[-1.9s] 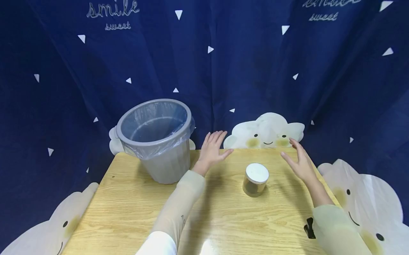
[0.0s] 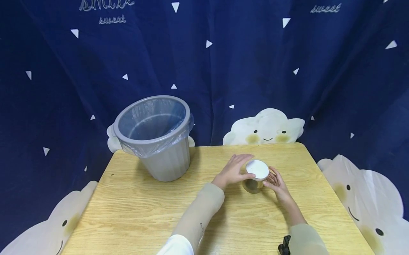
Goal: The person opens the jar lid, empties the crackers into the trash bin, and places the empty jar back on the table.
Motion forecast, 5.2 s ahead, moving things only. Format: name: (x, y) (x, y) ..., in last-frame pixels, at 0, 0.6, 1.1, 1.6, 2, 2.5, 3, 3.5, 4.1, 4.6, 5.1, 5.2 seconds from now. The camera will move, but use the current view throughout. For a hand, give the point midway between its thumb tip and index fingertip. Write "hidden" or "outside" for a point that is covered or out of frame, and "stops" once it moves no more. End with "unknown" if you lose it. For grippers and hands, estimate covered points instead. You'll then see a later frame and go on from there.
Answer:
left hand: (256, 166) (262, 169) (264, 171) (264, 171) (264, 171) (264, 171) (263, 172) (264, 171) (264, 169) (263, 171) (260, 171) (260, 171)

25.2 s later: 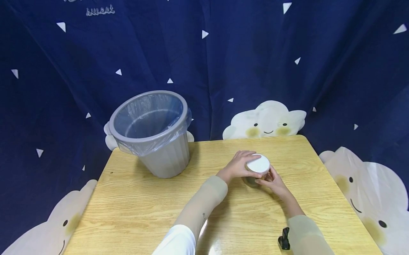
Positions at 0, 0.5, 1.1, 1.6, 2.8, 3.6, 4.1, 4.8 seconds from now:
round white jar lid: (258, 164) (258, 164) (259, 158) (253, 157) (232, 165) (220, 175) (217, 181) (215, 184)
left hand: (262, 166) (262, 166) (264, 161) (258, 159) (237, 168) (224, 177) (222, 183) (220, 186)

